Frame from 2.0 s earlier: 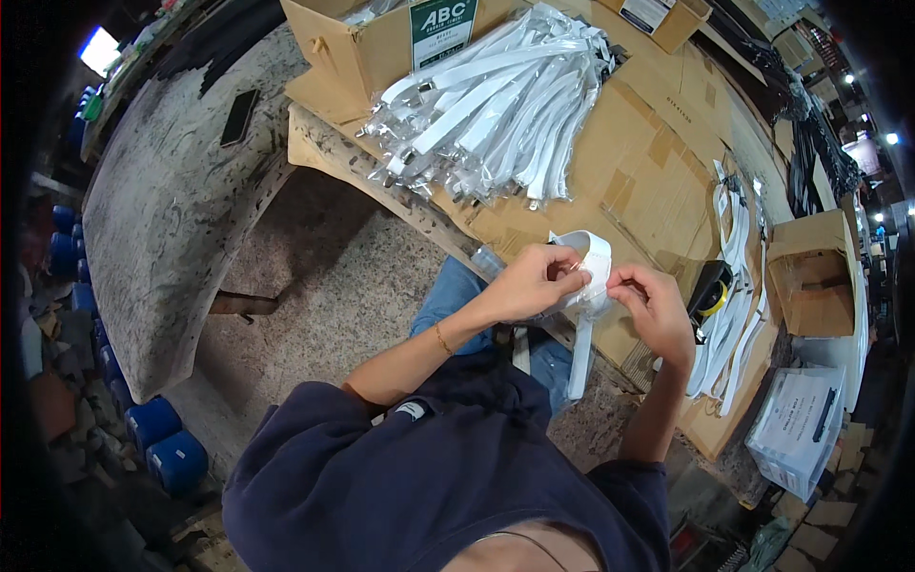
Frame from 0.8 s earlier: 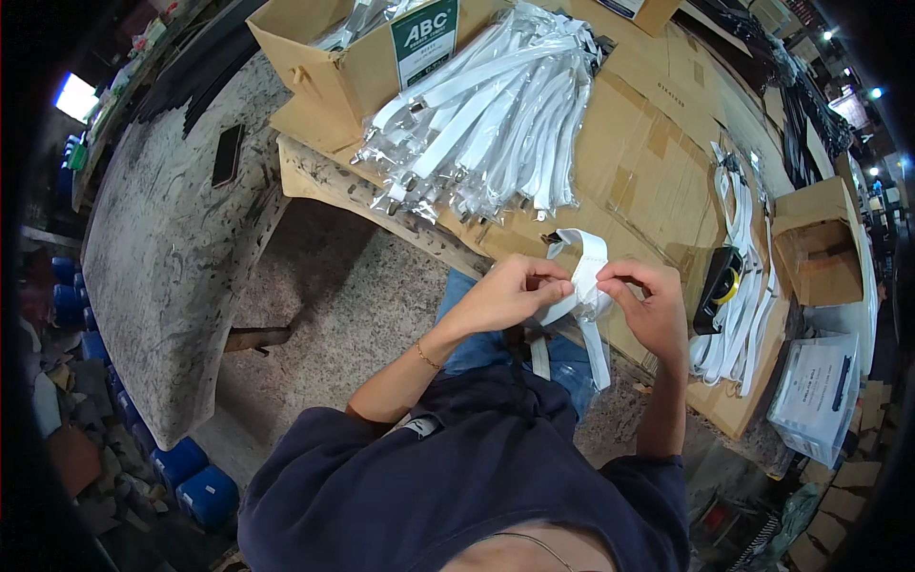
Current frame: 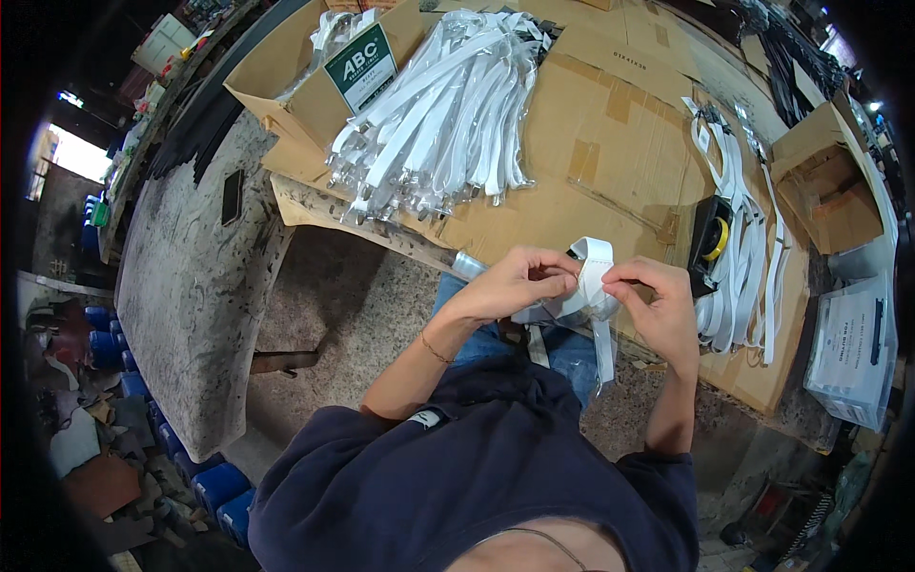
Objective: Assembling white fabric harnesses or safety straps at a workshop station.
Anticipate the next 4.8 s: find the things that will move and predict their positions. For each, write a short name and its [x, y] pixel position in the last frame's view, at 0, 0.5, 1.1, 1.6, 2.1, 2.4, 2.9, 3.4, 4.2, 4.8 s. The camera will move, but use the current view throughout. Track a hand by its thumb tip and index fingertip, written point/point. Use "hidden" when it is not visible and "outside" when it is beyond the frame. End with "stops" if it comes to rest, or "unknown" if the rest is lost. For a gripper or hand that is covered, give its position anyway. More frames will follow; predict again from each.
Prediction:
white suspender strap in clear plastic sleeves: [592, 282] [592, 279] [584, 264] [581, 264] [582, 260] [579, 255] [591, 271] [590, 262] [590, 274] [589, 272]
left hand: [572, 286]/[580, 283] [584, 282]/[589, 259] [578, 266]/[573, 254] [576, 284]/[581, 242] [575, 269]/[576, 234] [581, 271]/[580, 238] [584, 278]/[579, 245] [583, 279]/[561, 264] [582, 265]/[558, 248] [585, 257]/[559, 242]
right hand: [612, 286]/[613, 278] [610, 282]/[610, 273] [599, 299]/[594, 282] [596, 282]/[594, 272] [598, 288]/[594, 275] [593, 270]/[592, 257] [609, 267]/[607, 253] [602, 268]/[600, 251] [603, 274]/[598, 256] [595, 257]/[595, 248]

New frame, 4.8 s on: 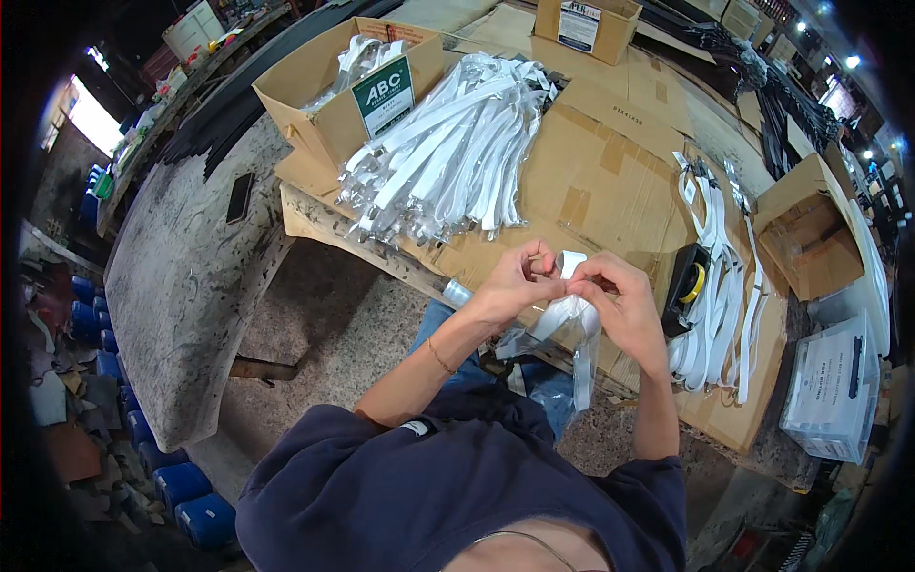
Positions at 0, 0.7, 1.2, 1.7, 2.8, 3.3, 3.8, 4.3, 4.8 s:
white suspender strap in clear plastic sleeves: [572, 300] [591, 279] [590, 271] [576, 276] [578, 253] [594, 28] [654, 99] [673, 207] [599, 258]
left hand: [569, 288]/[547, 272] [582, 285]/[559, 261] [591, 268]/[561, 250] [573, 272]/[556, 256] [575, 257]/[553, 231] [571, 44]/[568, 25] [619, 109]/[623, 97] [652, 204]/[652, 197] [576, 268]/[577, 260]
right hand: [578, 287]/[579, 280] [606, 271]/[607, 254] [606, 257]/[604, 243] [591, 272]/[589, 264] [577, 271]/[592, 226] [600, 43]/outside [645, 131]/[625, 67] [655, 232]/[677, 205] [670, 312]/[684, 297]

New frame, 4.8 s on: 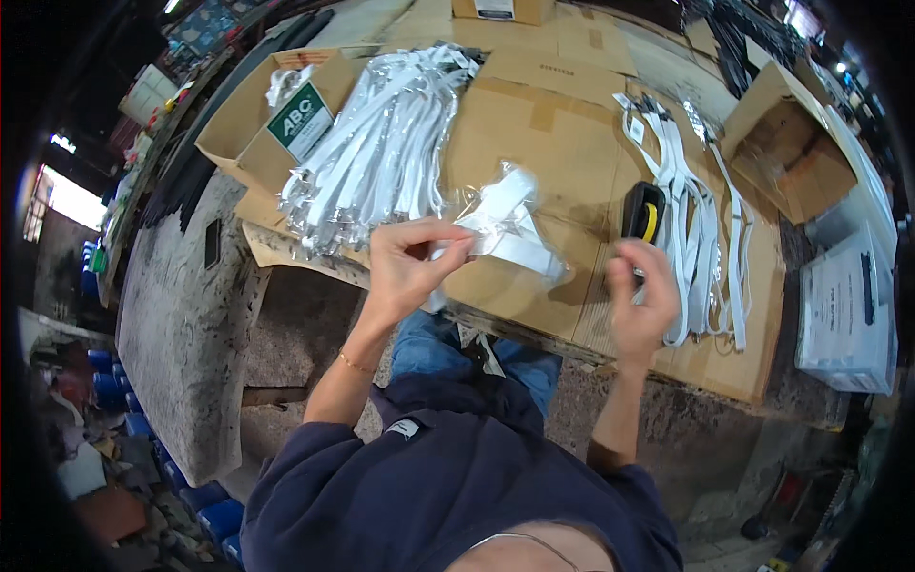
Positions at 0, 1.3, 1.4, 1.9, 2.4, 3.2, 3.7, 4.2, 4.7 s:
white suspender strap in clear plastic sleeves: [495, 226] [470, 252] [468, 251] [484, 254] [482, 254] [478, 253] [497, 250] [489, 270] [511, 243]
left hand: [469, 243]/[472, 234] [450, 266]/[455, 259] [449, 267]/[453, 259] [460, 269]/[464, 262] [467, 284]/[466, 276] [465, 286]/[465, 278] [476, 285]/[476, 275] [472, 291]/[477, 288] [452, 230]/[437, 212]
right hand: [605, 267]/[618, 248] [650, 290]/[659, 284] [648, 292]/[657, 282] [615, 290]/[622, 279] [485, 266]/[489, 263] [486, 272]/[478, 258] [496, 276]/[512, 270] [501, 290]/[502, 266] [511, 257]/[520, 260]

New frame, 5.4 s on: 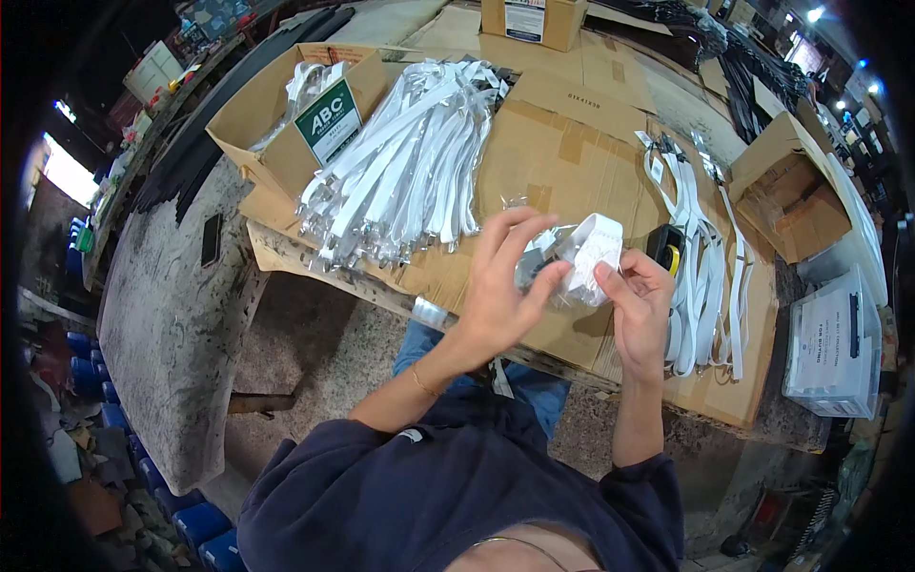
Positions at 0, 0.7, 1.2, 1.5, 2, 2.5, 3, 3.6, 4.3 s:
white suspender strap in clear plastic sleeves: [590, 260] [633, 165] [628, 117] [637, 117] [634, 130] [644, 151] [637, 155] [613, 163] [607, 171]
left hand: [561, 269]/[561, 253] [616, 181]/[619, 176] [615, 116]/[631, 124] [622, 121]/[637, 123] [640, 133]/[646, 134] [657, 160]/[651, 166] [641, 171]/[617, 183] [613, 180]/[595, 194] [603, 179]/[604, 191]
right hand: [594, 274]/[597, 277] [630, 66]/[614, 56] [652, 110]/[638, 87] [668, 108]/[666, 105] [664, 117]/[660, 109] [671, 149]/[672, 138] [668, 196]/[680, 184] [636, 205]/[643, 192] [623, 243]/[624, 206]

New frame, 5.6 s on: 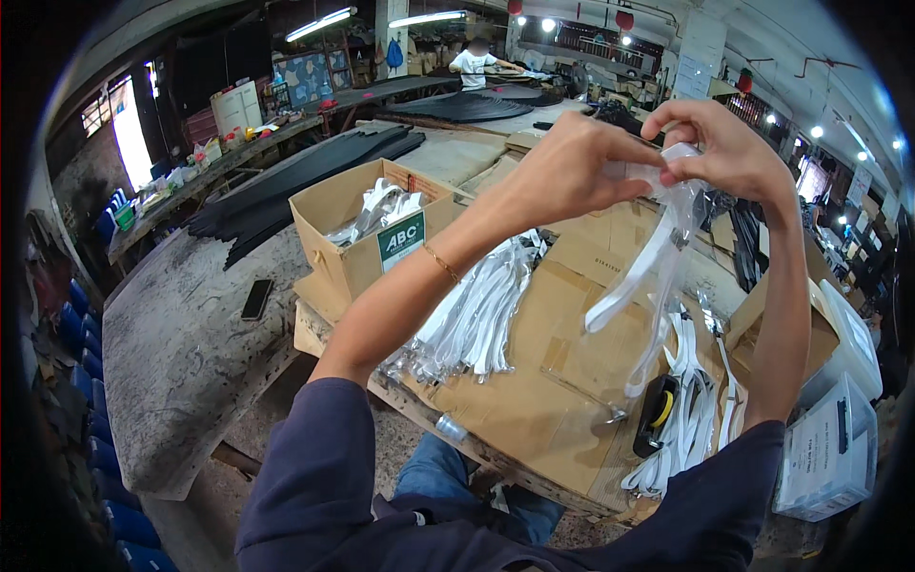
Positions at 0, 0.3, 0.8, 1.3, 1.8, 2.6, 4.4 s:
white suspender strap in clear plastic sleeves: [669, 177] [593, 294] [512, 408] [494, 424] [486, 434] [492, 431] [509, 439]
left hand: [638, 195]/[649, 174] [575, 318]/[577, 311] [508, 415]/[512, 417] [495, 435]/[501, 436] [490, 447]/[498, 448] [492, 437]/[496, 444] [503, 452]/[506, 462]
right hand: [668, 179]/[653, 144] [598, 305]/[584, 275] [522, 406]/[504, 388] [507, 427]/[503, 416] [495, 434]/[497, 431] [504, 448]/[499, 436] [515, 449]/[517, 440]

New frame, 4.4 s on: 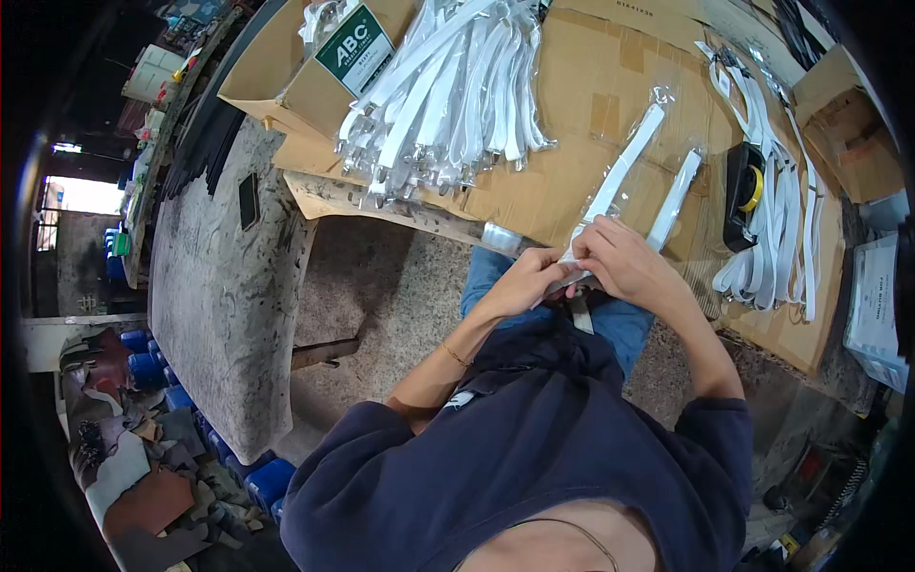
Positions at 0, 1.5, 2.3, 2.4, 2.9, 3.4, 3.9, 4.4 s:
white suspender strap in clear plastic sleeves: [575, 252] [557, 244] [545, 245] [553, 250] [557, 243] [564, 250] [566, 251] [554, 246]
left hand: [570, 268]/[576, 279] [556, 256]/[559, 268] [542, 260]/[544, 273] [548, 264]/[550, 275] [559, 253]/[561, 264] [555, 253]/[563, 274] [567, 260]/[568, 279] [550, 256]/[555, 272]
right hand: [585, 267]/[586, 254] [582, 269]/[564, 250] [575, 229]/[584, 234] [572, 238]/[581, 245] [563, 240]/[572, 191] [568, 244]/[571, 195] [572, 244]/[576, 195] [741, 218]/[745, 213]

